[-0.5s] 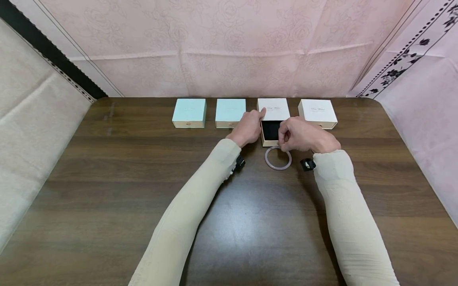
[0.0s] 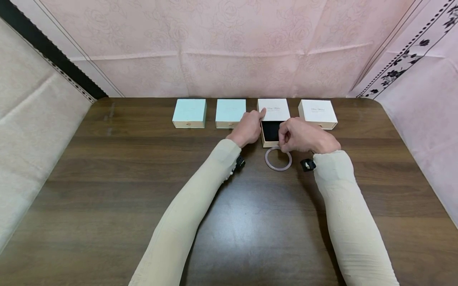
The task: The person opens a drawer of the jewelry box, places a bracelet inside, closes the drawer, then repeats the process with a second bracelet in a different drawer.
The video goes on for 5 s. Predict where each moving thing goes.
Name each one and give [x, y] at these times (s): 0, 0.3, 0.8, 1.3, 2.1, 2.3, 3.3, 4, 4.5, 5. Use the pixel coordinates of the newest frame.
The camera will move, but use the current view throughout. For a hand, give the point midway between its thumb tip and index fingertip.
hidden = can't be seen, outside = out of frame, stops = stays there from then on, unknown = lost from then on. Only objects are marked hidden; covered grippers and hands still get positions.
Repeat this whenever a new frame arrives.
right hand: [284, 149] [284, 149] [283, 149] [282, 150] [279, 151] [277, 153] [278, 166] [279, 170] [283, 177] [284, 180]

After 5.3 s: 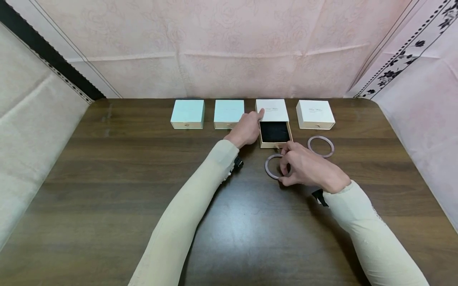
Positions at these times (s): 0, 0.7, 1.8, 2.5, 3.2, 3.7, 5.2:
pale lavender bangle bracelet: [278, 167] [278, 167] [284, 163] [285, 158] [282, 154] [282, 148] [281, 142]
right hand: [283, 180] [283, 181] [289, 176] [291, 171] [289, 166] [288, 161] [286, 152]

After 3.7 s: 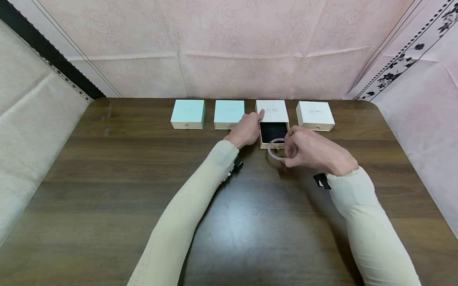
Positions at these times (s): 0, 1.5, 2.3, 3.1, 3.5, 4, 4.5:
pale lavender bangle bracelet: [282, 149] [281, 143] [281, 140] [280, 139] [279, 137] stops
right hand: [288, 162] [286, 153] [285, 149] [282, 147] [280, 147] [278, 146] [276, 145]

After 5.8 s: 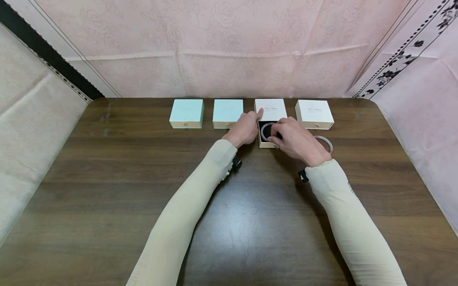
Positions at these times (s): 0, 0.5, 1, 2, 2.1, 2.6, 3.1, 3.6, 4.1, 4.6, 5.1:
right hand: [269, 140] [272, 141] [278, 147] [283, 149] [282, 149] [280, 149] [280, 148] [278, 147] [279, 146] stops

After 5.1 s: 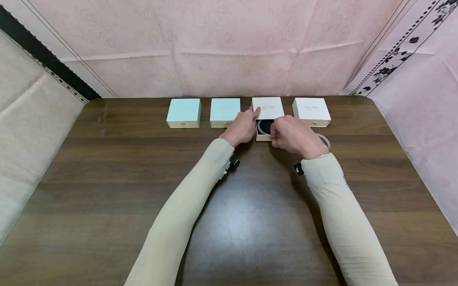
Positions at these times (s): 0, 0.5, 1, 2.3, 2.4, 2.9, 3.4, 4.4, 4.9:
right hand: [276, 141] [274, 141] [274, 140] [273, 137] [272, 136] [273, 136] stops

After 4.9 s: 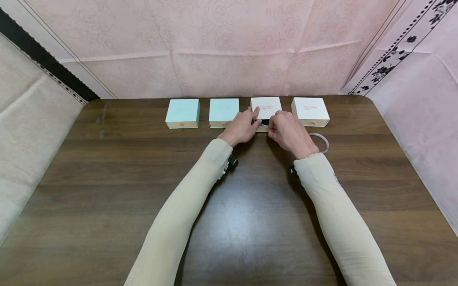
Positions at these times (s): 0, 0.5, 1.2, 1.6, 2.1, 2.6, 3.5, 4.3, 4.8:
right hand: [272, 132] [271, 132] [270, 130] [270, 129] [270, 129] [269, 128] [268, 126] stops

